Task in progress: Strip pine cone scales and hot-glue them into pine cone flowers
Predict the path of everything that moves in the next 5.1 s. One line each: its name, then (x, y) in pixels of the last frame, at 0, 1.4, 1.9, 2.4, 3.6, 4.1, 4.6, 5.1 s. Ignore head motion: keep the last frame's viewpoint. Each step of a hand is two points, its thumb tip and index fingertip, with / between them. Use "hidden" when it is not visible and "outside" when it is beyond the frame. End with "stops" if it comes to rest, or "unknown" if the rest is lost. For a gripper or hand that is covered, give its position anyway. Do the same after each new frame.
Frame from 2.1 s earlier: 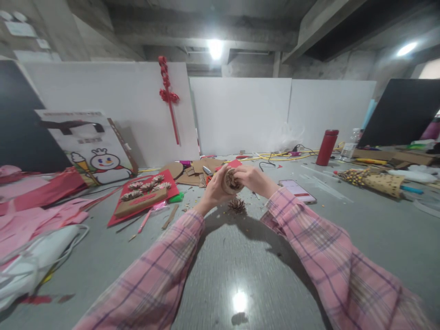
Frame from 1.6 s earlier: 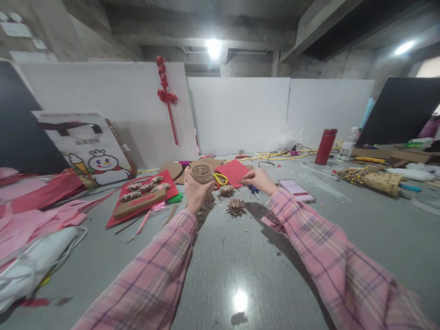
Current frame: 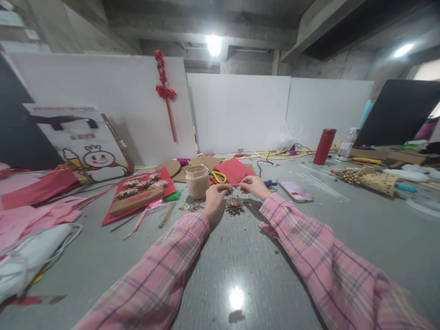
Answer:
small pine cone scale: (239, 184) (234, 187) (239, 185) (236, 186) (251, 195) (249, 196) (246, 197) (244, 200)
left hand: (228, 192)/(231, 190) (231, 189)/(233, 193) (217, 192)/(222, 189) (235, 194)/(236, 191) (237, 205)/(232, 200) (236, 206)/(234, 198) (236, 208)/(235, 200) (236, 203)/(234, 198)
right hand: (240, 185)/(239, 186) (240, 191)/(236, 185) (242, 190)/(241, 185) (240, 192)/(238, 183) (252, 196)/(250, 198) (251, 196)/(249, 198) (249, 198)/(246, 200) (246, 201)/(246, 203)

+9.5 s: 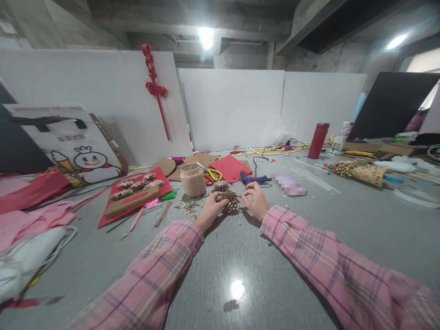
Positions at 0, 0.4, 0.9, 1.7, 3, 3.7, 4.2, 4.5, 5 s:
blue hot glue gun: (252, 179) (252, 179) (252, 179) (252, 179) (245, 179) (247, 179) (243, 172) (251, 163) (256, 168)
small pine cone scale: (241, 197) (241, 197) (240, 198) hidden (216, 179) hidden hidden hidden (232, 176)
left hand: (231, 201)/(229, 197) (230, 201)/(229, 196) (230, 201)/(229, 197) (230, 203)/(229, 204) (218, 180)/(216, 182) (234, 184)/(236, 181) (233, 184)/(234, 180) (233, 185)/(234, 181) (232, 177)/(232, 178)
right hand: (242, 195)/(243, 200) (242, 195)/(243, 200) (241, 196)/(243, 201) (247, 191)/(246, 195) (249, 173)/(247, 173) (256, 180)/(252, 178) (253, 178)/(249, 171) (256, 174)/(254, 166) (256, 172)/(258, 169)

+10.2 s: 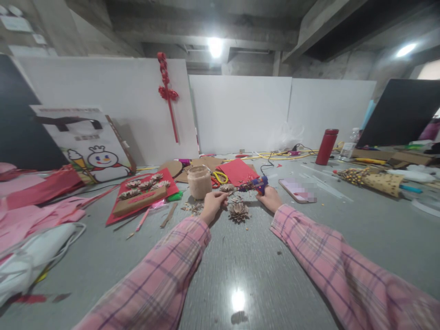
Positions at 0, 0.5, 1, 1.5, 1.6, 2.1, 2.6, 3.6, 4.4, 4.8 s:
right hand: (259, 195)/(259, 193) (258, 195)/(259, 193) (255, 195)/(258, 193) (253, 194)/(257, 195) (253, 194)/(257, 194) (251, 195)/(256, 194) (252, 194)/(256, 194) (264, 186)/(263, 177) (260, 188)/(257, 186) (260, 188)/(255, 188)

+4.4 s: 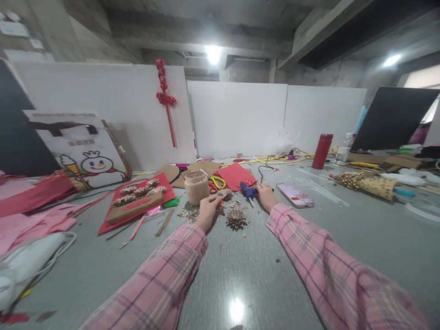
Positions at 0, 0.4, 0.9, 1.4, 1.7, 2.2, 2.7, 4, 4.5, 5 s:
pine cone flower: (236, 219) (236, 219) (236, 219) (236, 219) (235, 218) (232, 217) (229, 203) (230, 203) (230, 205) (233, 208)
small pine cone scale: (225, 196) (224, 196) (227, 196) (229, 196) (232, 182) (245, 191) (242, 191) (239, 200) stops
left hand: (224, 197)/(224, 201) (224, 197)/(224, 202) (228, 201)/(229, 204) (228, 204)/(231, 205) (235, 209)/(233, 204) (237, 216)/(234, 210) (230, 205)/(227, 198) (230, 207)/(226, 197) (230, 207)/(228, 199) (233, 209)/(230, 202)
right hand: (257, 193)/(255, 191) (257, 193)/(253, 193) (233, 191)/(226, 182) (230, 197)/(224, 190) (236, 188)/(231, 185) (248, 192)/(245, 192) (247, 192)/(244, 190) (240, 200)/(239, 204) stops

